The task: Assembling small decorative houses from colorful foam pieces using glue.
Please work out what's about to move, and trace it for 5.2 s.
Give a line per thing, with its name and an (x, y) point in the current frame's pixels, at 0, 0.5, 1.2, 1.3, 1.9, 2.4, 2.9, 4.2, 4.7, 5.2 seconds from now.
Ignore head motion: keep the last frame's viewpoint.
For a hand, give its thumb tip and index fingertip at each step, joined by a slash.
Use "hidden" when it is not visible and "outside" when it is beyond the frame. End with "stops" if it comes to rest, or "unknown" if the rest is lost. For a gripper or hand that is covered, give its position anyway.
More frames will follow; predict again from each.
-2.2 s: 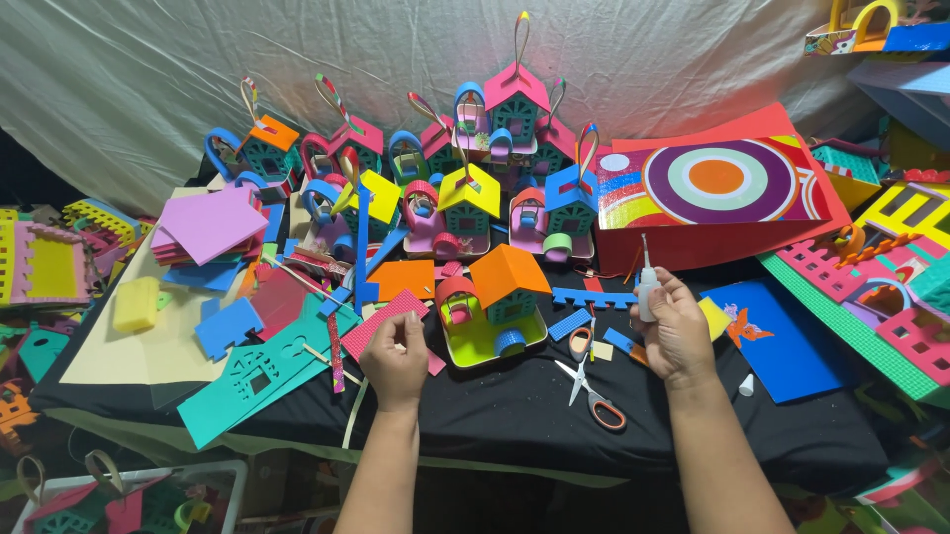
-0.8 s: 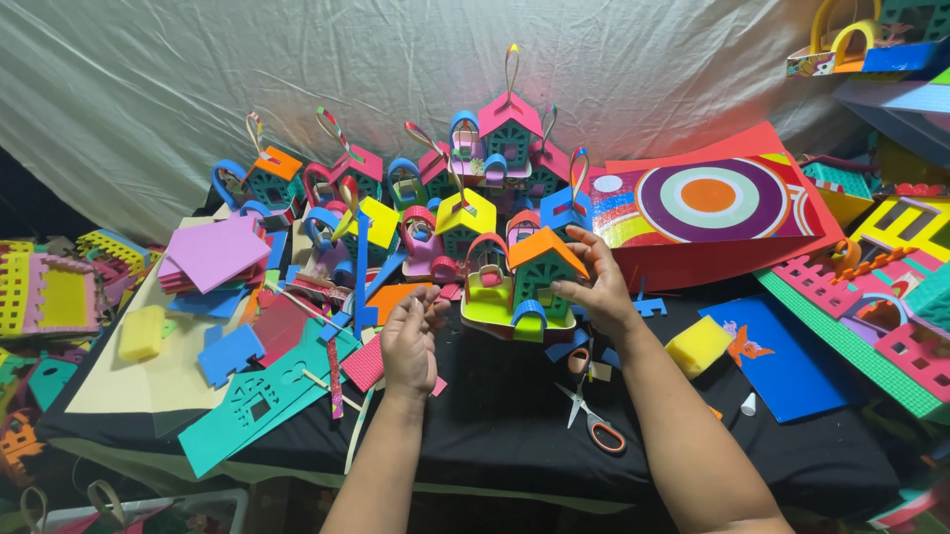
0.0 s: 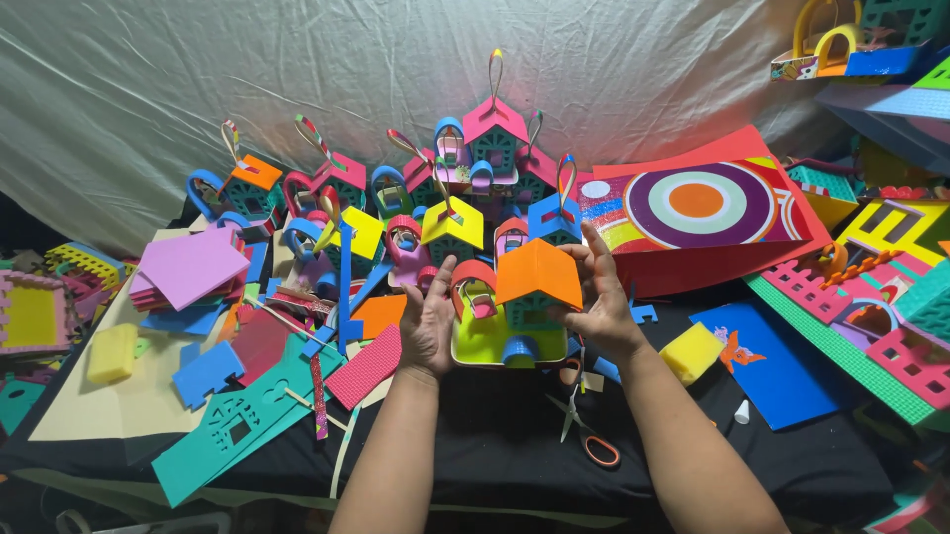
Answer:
orange-roofed foam house on lime base: (515, 307) (489, 279) (482, 308) (482, 310) (487, 322) (484, 326) (484, 330) (494, 334) (496, 329) (496, 326)
left hand: (401, 284)/(452, 255) (463, 288)/(452, 278) (432, 276)/(447, 284) (439, 276)/(452, 280) (437, 275)/(460, 280) (401, 274)/(425, 279) (387, 277)/(411, 291) (455, 294)/(458, 287) (441, 289)/(450, 278) (473, 313)/(461, 273)
right hand: (545, 315)/(585, 226) (545, 286)/(563, 242) (520, 332)/(521, 278) (519, 333)/(519, 283) (531, 330)/(534, 295) (530, 341)/(535, 286) (506, 339)/(513, 263) (561, 326)/(534, 259) (522, 332)/(516, 271) (523, 332)/(519, 271)

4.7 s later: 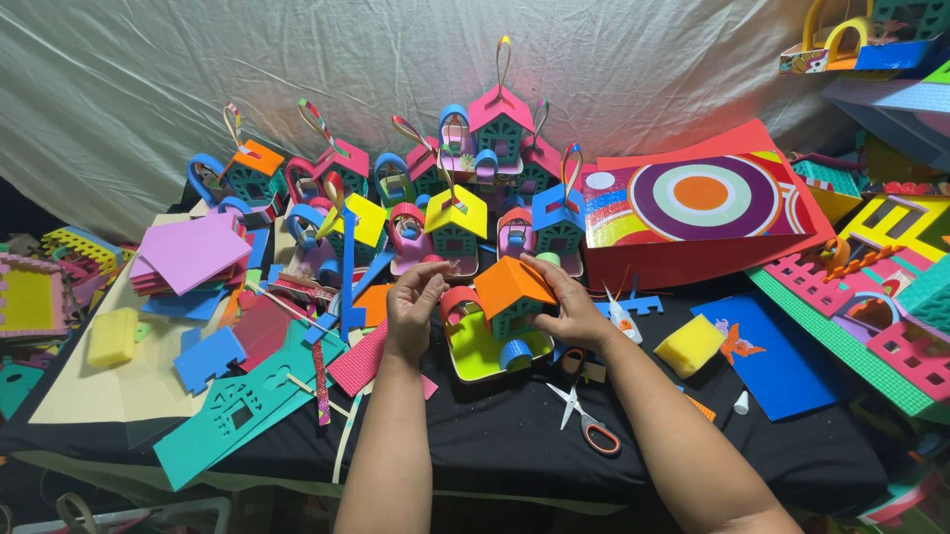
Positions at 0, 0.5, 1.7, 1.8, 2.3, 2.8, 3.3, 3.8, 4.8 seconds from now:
orange-roofed foam house on lime base: (500, 317) (500, 314) (503, 301) (502, 301) (500, 306) (505, 292) (506, 291) (507, 280) (496, 270)
left hand: (445, 277)/(455, 266) (477, 302)/(465, 261) (426, 267)/(433, 274) (423, 266)/(432, 279) (411, 263)/(428, 284) (421, 262)/(427, 282) (411, 263)/(431, 293) (426, 264)/(460, 268) (448, 271)/(454, 259)
right hand: (526, 321)/(520, 259) (526, 321)/(523, 260) (530, 313)/(540, 246) (529, 312)/(540, 248) (527, 319)/(538, 248) (536, 304)/(555, 240) (537, 303)/(554, 240) (536, 295)/(563, 235) (541, 281)/(558, 235)

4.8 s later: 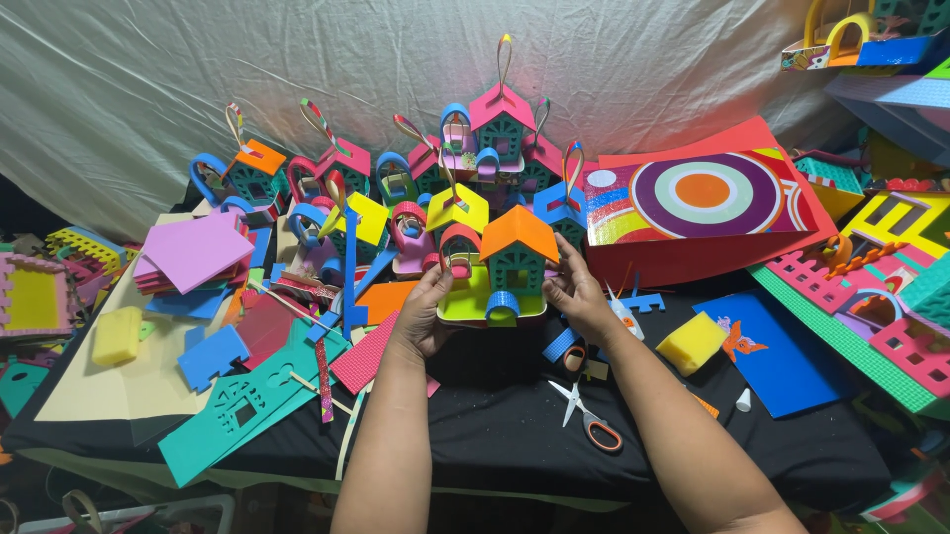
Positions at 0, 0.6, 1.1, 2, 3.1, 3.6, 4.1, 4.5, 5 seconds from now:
orange-roofed foam house on lime base: (499, 268) (501, 269) (501, 270) (499, 281) (518, 324) (515, 348) (520, 349) (521, 350) (505, 287)
left hand: (450, 270)/(456, 257) (455, 270)/(454, 257) (455, 268)/(456, 261) (413, 257)/(454, 264) (492, 352)/(492, 280) (502, 374)/(482, 268) (505, 370)/(491, 263) (501, 369)/(491, 264) (430, 268)/(433, 251)
right hand: (543, 279)/(560, 233) (534, 285)/(541, 247) (536, 286)/(535, 257) (538, 285)/(531, 265) (542, 298)/(528, 286) (528, 314)/(510, 305) (532, 310)/(514, 301) (530, 310)/(515, 307) (541, 300)/(527, 270)

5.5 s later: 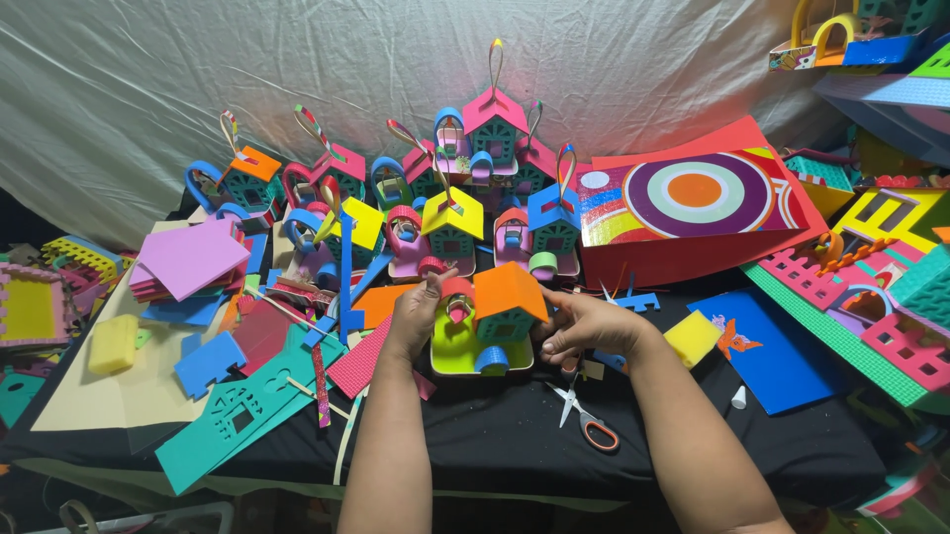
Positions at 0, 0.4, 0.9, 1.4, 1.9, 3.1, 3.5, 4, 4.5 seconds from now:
orange-roofed foam house on lime base: (488, 319) (483, 323) (481, 322) (500, 312) (498, 312) (497, 313) (540, 272) (535, 276) (532, 289)
left hand: (440, 272)/(468, 274) (457, 284)/(465, 275) (396, 261)/(417, 260) (404, 261)/(416, 262) (417, 264)/(425, 269) (410, 267)/(420, 270) (455, 275)/(469, 293) (479, 290)/(486, 295) (483, 301)/(495, 302)
right hand: (542, 360)/(528, 294) (548, 292)/(547, 268) (515, 344)/(512, 263) (542, 334)/(540, 249) (535, 301)/(545, 267) (512, 324)/(520, 251) (558, 289)/(590, 217) (555, 289)/(584, 220) (552, 299)/(581, 222)

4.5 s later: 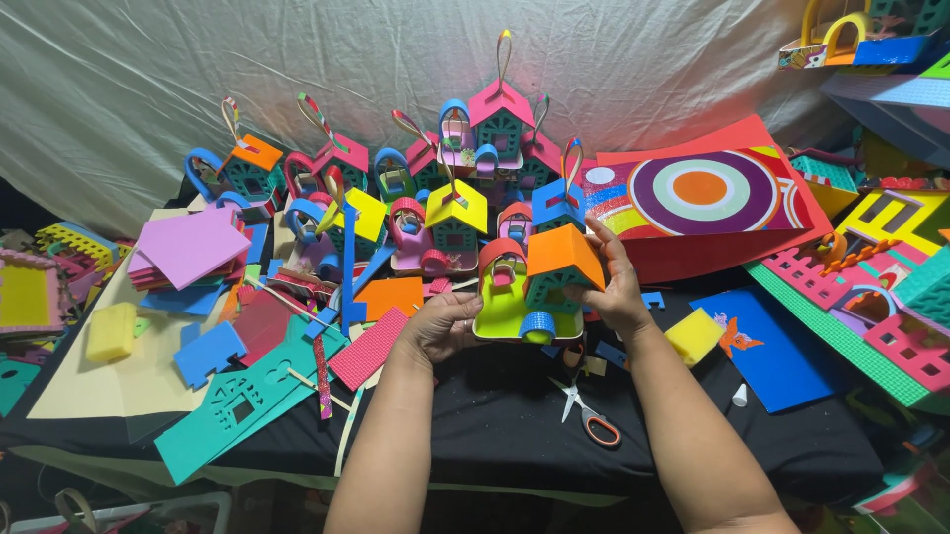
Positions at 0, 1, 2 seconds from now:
orange-roofed foam house on lime base: (537, 285) (519, 288) (492, 315)
left hand: (488, 296)/(498, 297) (480, 292)/(485, 288) (391, 262)/(399, 262)
right hand: (558, 295)/(588, 218) (543, 303)/(567, 229) (535, 308)/(546, 232)

